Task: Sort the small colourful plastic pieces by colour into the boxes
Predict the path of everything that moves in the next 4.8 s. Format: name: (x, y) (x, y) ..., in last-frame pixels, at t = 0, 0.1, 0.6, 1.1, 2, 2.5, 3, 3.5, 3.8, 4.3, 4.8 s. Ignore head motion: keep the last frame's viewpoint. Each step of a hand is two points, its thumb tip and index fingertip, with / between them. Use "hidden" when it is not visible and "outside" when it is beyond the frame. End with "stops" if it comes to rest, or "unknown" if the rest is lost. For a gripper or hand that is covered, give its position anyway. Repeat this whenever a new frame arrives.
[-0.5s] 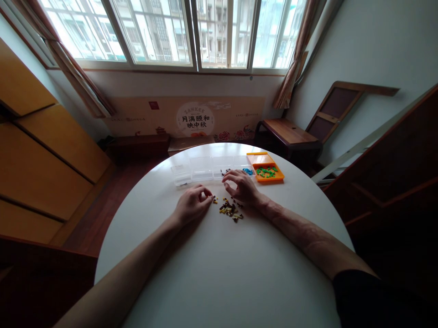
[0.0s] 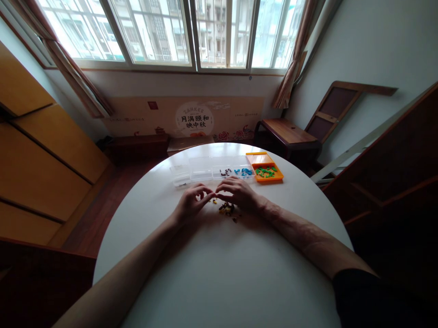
small purple plastic piece: (214, 194) (215, 193) (230, 170) hidden hidden hidden hidden hidden hidden hidden hidden
small purple plastic piece: hidden hidden hidden (210, 193) (216, 189) (232, 169) hidden hidden hidden hidden hidden
left hand: (215, 194)/(213, 196) (215, 194)/(214, 195) (213, 195)/(216, 192) (212, 194)/(213, 195) (217, 193)/(216, 189) (215, 191)/(213, 189) (214, 200)/(214, 199) (219, 214)/(216, 204) (219, 215)/(216, 204) (224, 223)/(226, 217) (222, 213)/(225, 215)
right hand: (216, 198)/(217, 196) (217, 197)/(217, 196) (229, 172)/(230, 173) (223, 184)/(223, 185) (219, 193)/(219, 193) (235, 169)/(232, 168) (233, 184)/(233, 185) (236, 224)/(243, 207) (233, 214)/(237, 207) (236, 220)/(243, 210) (233, 204)/(232, 203)

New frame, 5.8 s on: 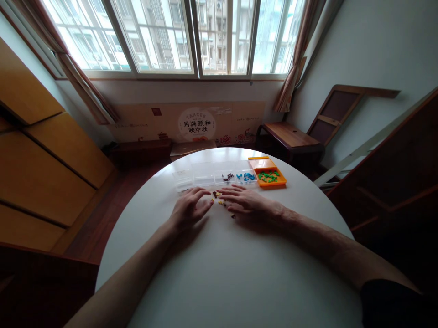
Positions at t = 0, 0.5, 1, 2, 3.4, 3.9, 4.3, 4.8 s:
left hand: (210, 201)/(210, 196) (212, 204)/(212, 204) (212, 202)/(213, 202) (216, 197)/(213, 196) (213, 191)/(213, 189) (214, 193)/(217, 190) (217, 194)/(219, 194) (218, 195)/(218, 195)
right hand: (229, 209)/(217, 199) (239, 199)/(236, 199) (237, 192)/(236, 195) (240, 199)/(237, 197) (241, 189)/(240, 188) (239, 195)/(236, 192) (234, 196)/(233, 194) (223, 195)/(224, 194)

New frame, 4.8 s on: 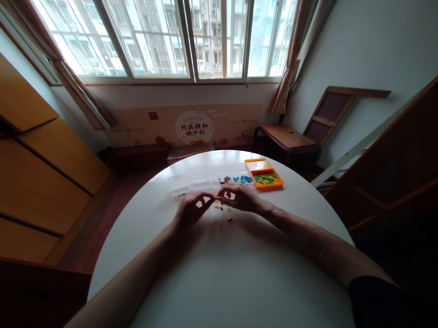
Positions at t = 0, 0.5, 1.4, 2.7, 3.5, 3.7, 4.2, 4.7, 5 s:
small purple plastic piece: (216, 198) (227, 178) hidden hidden hidden hidden hidden hidden hidden
small purple plastic piece: hidden hidden hidden hidden (215, 198) (217, 198) (221, 196) (228, 182) hidden
right hand: (219, 200)/(220, 199) (226, 179)/(228, 180) (230, 190)/(232, 193) (226, 189)/(226, 191) (223, 199)/(222, 198) (221, 204)/(220, 203) (223, 197)/(223, 198) (229, 185)/(227, 185) (223, 201)/(222, 200)

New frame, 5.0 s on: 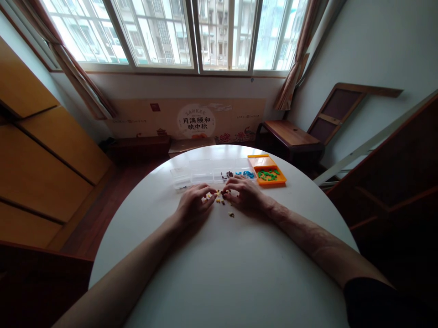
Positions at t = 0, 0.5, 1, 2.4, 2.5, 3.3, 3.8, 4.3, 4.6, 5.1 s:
small purple plastic piece: hidden hidden hidden hidden hidden (225, 196) (222, 191) (221, 192) (222, 193) (233, 174)
right hand: (225, 195)/(225, 194) (225, 194)/(225, 194) (224, 198)/(223, 197) (228, 196)/(224, 195) (228, 196)/(223, 195) (227, 195)/(226, 197) (226, 193)/(224, 193) (224, 196)/(222, 194) (225, 194)/(225, 194) (235, 173)/(236, 172)

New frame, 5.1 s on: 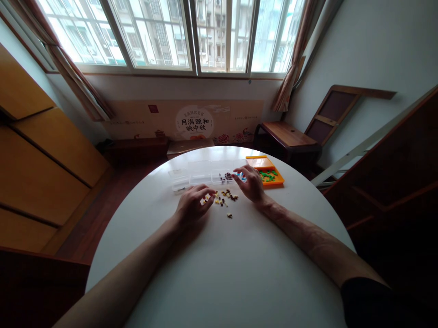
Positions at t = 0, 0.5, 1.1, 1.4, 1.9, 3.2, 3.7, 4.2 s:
small purple plastic piece: hidden hidden hidden hidden (229, 193) (222, 194) (220, 194) (231, 175)
right hand: (233, 175)/(234, 174) (230, 191)/(226, 191) (229, 190)/(226, 192) (229, 190)/(228, 191) (228, 190)/(229, 191) (224, 197)/(223, 199) (223, 199)/(221, 198) (233, 176)/(232, 175)

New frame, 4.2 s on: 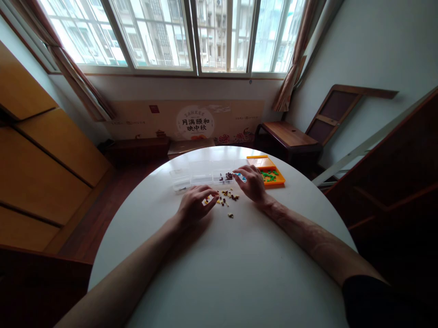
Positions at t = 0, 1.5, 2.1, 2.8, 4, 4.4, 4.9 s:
small purple plastic piece: hidden hidden hidden (230, 193) (229, 174) hidden hidden
right hand: (234, 176)/(233, 175) (229, 192)/(230, 192) (231, 191)/(230, 191) (230, 192)/(231, 193) (231, 175)/(230, 176) (238, 195)/(235, 194) (236, 193)/(235, 195)

